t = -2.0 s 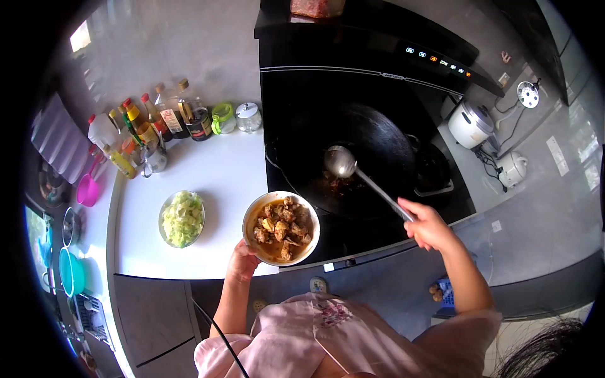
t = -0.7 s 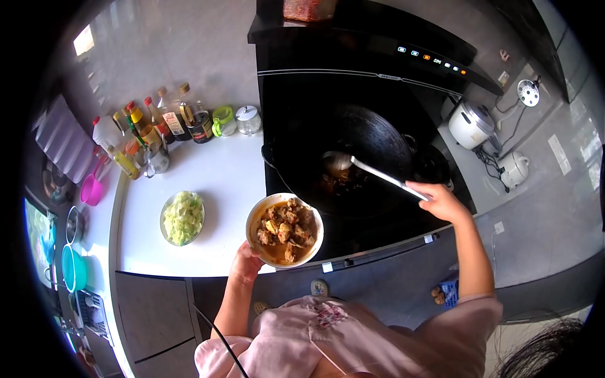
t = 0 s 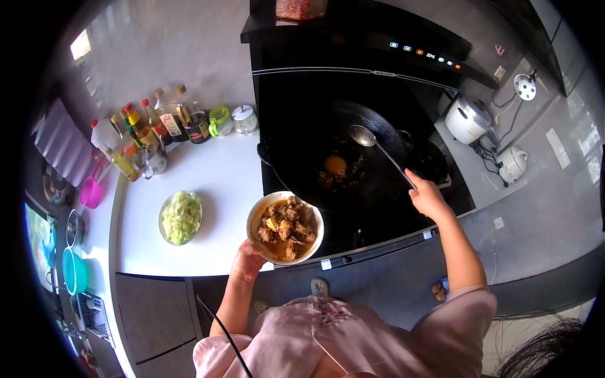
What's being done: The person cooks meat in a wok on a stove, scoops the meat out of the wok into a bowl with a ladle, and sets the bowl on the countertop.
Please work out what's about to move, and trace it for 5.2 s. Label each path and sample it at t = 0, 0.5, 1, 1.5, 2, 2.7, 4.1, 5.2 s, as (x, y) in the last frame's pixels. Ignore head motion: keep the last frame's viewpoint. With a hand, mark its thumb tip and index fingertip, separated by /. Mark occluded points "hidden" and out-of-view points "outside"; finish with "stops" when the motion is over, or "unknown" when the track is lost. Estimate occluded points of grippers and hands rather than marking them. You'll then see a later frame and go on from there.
long metal ladle: (386, 154) (353, 205) (323, 236) (378, 161) (357, 200) (365, 193) (377, 157) (346, 191)
right hand: (412, 192)/(407, 170) (410, 241)/(396, 221) (395, 280)/(379, 265) (402, 202)/(400, 182) (413, 236)/(398, 214) (412, 250)/(409, 223) (401, 194)/(399, 180) (404, 244)/(397, 219)

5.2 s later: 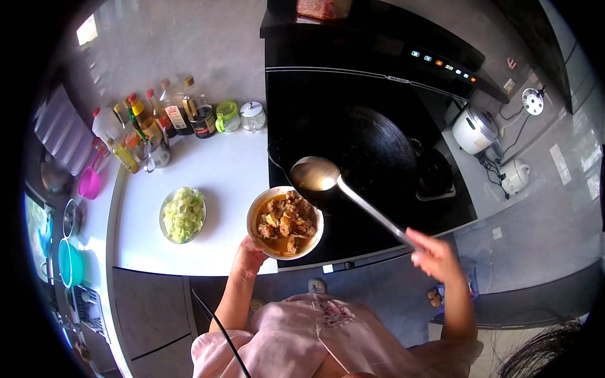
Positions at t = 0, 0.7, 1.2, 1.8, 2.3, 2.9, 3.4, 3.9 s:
long metal ladle: (359, 200) (357, 215) (358, 206) (368, 208) (344, 248) (379, 210) (355, 204) (371, 197)
right hand: (413, 255)/(408, 231) (417, 261)/(405, 237) (417, 258)/(412, 236) (423, 249)/(412, 226) (417, 287)/(407, 272) (423, 250)/(415, 227) (410, 262)/(406, 237) (413, 233)/(404, 212)

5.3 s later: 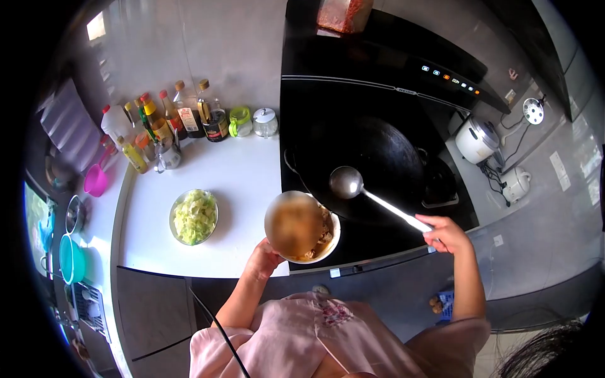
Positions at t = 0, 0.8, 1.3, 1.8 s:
white bowl of meat: (302, 228) (263, 208) (242, 194) (238, 184)
long metal ladle: (381, 202) (338, 210) (387, 194) (388, 206)
left hand: (279, 247)/(286, 232) (243, 223)/(250, 217) (232, 201)/(241, 196) (234, 192)/(236, 183)
right hand: (427, 237)/(418, 216) (385, 272)/(385, 250) (409, 240)/(407, 222) (407, 254)/(403, 261)

